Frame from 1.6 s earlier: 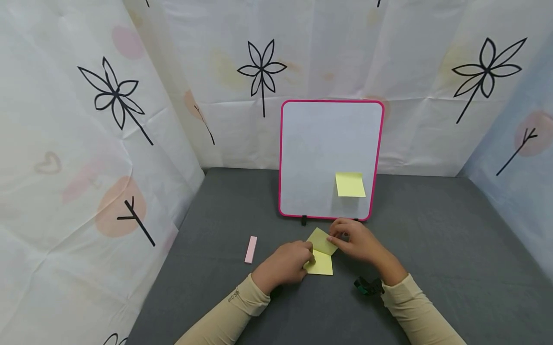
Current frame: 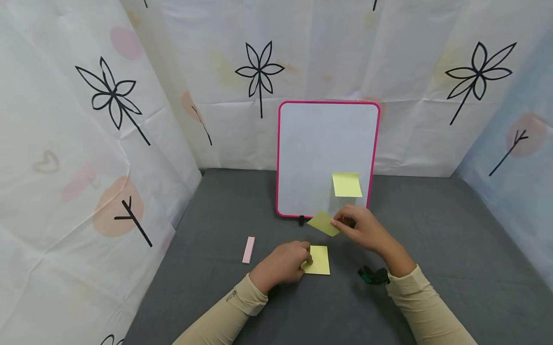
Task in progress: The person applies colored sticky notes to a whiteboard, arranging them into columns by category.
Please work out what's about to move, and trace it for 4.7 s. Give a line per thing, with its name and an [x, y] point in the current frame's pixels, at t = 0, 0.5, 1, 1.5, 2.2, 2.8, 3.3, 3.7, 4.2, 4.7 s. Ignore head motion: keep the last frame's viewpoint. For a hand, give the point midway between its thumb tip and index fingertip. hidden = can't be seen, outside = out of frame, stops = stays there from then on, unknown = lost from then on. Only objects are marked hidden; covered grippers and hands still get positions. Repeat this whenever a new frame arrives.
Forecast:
yellow square sticky note: [324, 224] [328, 209] [337, 188] [346, 163] [351, 141] [349, 141] [350, 144] stops
left hand: [305, 267] [305, 268] [305, 268] [305, 267] [305, 268] [305, 268] [305, 267] [305, 267] [306, 266] [314, 253]
right hand: [333, 227] [338, 213] [349, 194] [359, 169] [362, 146] [359, 146] [358, 152] [355, 158] [353, 160] [353, 155]

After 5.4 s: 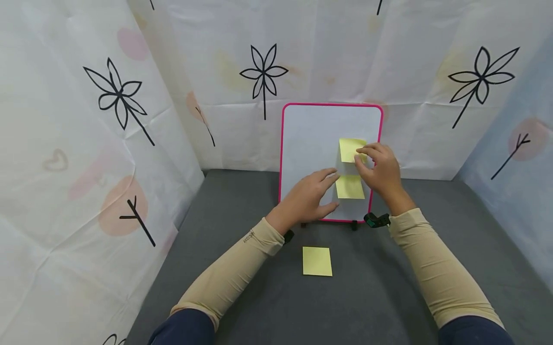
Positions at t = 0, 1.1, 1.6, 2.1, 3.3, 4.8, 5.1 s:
left hand: [339, 189] [347, 160] stops
right hand: [358, 154] [356, 154] [356, 153] [352, 147] [367, 145] [340, 179] [329, 188]

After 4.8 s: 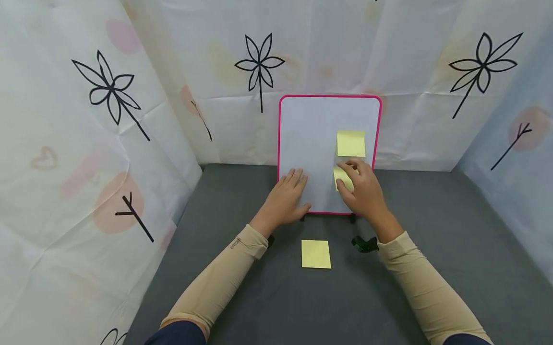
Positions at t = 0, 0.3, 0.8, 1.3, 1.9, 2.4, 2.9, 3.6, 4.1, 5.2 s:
left hand: [307, 192] [299, 201] [284, 212] [275, 218] [262, 225] [254, 231] [246, 240] [246, 246] stops
right hand: [338, 173] [327, 181] [309, 195] [299, 204] [289, 213] [278, 222] [268, 227] [256, 241] [252, 246] [248, 247]

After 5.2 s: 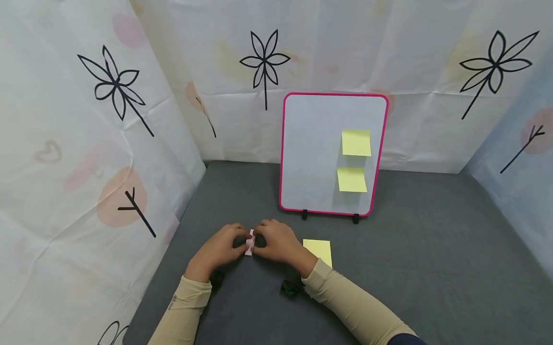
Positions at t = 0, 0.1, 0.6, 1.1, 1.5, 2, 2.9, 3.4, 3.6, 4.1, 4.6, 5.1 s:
narrow pink sticky note: [251, 241] [251, 241] [250, 239] [251, 239] [251, 237] [253, 235] [258, 226] [268, 208] [274, 201] [289, 185] [311, 172] [315, 171]
right hand: [250, 245] [249, 245] [248, 241] [247, 236] [251, 231] [252, 228] [259, 222] [270, 207] [275, 202] [291, 188] [313, 175] [318, 173]

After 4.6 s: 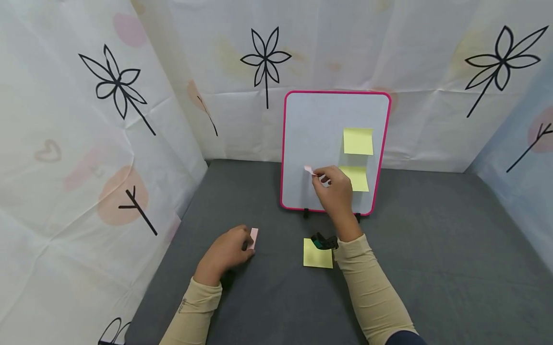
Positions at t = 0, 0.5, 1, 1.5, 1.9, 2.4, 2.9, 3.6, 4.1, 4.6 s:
left hand: [252, 251] [254, 248] [265, 234] [288, 206] [302, 182] [307, 175] [306, 176] [311, 182] unknown
right hand: [313, 174] [319, 172] [317, 175] [315, 178] [315, 178] [314, 180] [312, 183] [311, 185] [316, 177] [315, 177]

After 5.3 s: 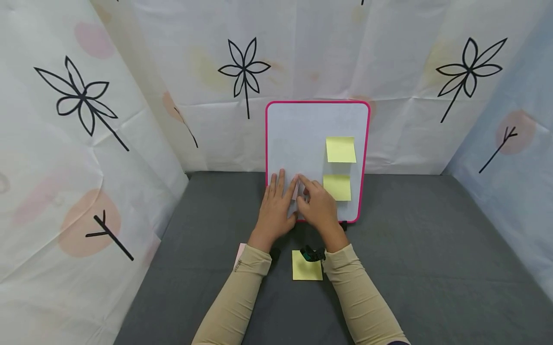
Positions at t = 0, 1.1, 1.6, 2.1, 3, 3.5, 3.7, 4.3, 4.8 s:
left hand: [295, 195] [295, 192] [295, 193] [287, 199] [260, 212] [248, 226] [244, 234] [237, 247] [236, 254]
right hand: [299, 186] [300, 186] [300, 186] [295, 189] [274, 205] [260, 219] [256, 226] [246, 244] [241, 253]

